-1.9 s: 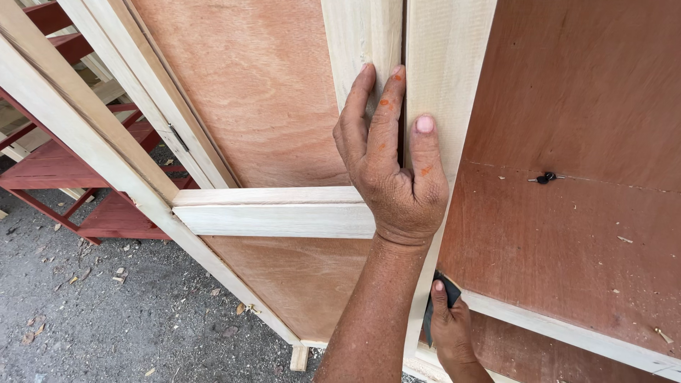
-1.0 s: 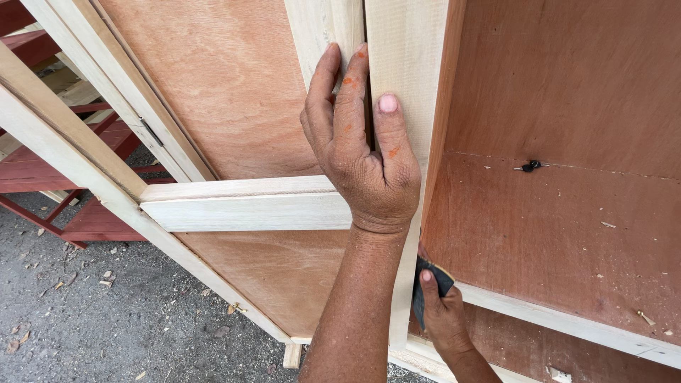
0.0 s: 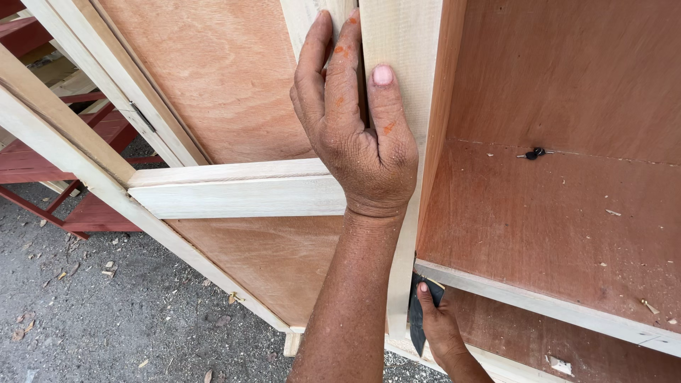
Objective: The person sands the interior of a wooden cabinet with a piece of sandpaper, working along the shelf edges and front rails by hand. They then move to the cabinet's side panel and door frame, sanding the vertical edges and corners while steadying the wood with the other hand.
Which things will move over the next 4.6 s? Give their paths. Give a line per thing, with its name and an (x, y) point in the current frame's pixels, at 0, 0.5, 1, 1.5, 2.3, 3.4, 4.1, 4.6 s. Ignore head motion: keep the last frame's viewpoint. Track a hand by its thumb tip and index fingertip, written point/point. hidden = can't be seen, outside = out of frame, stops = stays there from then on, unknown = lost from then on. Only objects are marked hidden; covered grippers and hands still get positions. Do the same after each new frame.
dark sandpaper piece: (424, 303) (426, 269) (445, 172) outside outside hidden hidden hidden
left hand: (379, 73)/(358, 34) (381, 71)/(360, 32) (372, 50)/outside (371, 26)/outside unknown
right hand: (421, 277)/(416, 281) (425, 253)/(410, 248) (443, 162)/(422, 170) outside outside unknown

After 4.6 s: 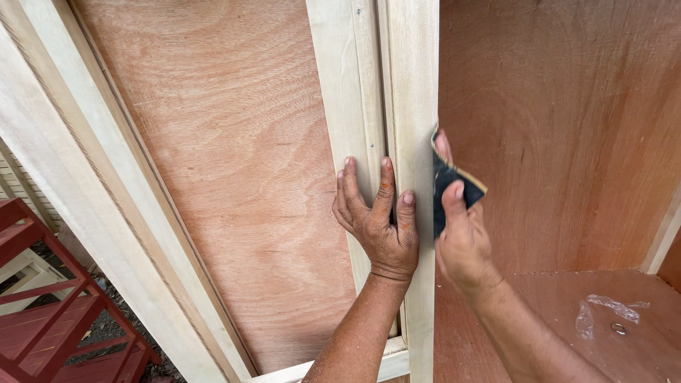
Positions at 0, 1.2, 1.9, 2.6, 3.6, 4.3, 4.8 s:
dark sandpaper piece: (453, 189) (438, 247) (423, 25) outside hidden hidden hidden
left hand: (409, 191)/(389, 162) (399, 195)/(390, 164) (396, 193)/(390, 162) (414, 38)/outside (412, 44)/outside (412, 42)/outside (405, 43)/outside
right hand: (455, 189)/(440, 151) (436, 245)/(436, 208) (401, 72)/(397, 17) outside outside outside outside

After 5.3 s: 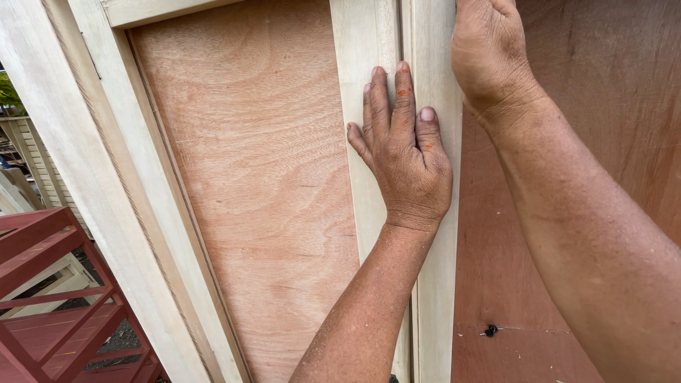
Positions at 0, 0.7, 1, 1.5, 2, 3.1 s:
dark sandpaper piece: hidden (449, 168) (458, 119) (432, 248) (410, 331) outside
left hand: (428, 108)/(407, 67) (398, 183)/(409, 149) (390, 199)/(407, 169) (248, 246)/(287, 222) (218, 267)/(253, 243) (230, 343)/(270, 326)
right hand: outside (430, 200)/(451, 137) (404, 146)/(437, 93) (383, 250)/(421, 212) (383, 334)/(433, 303) outside

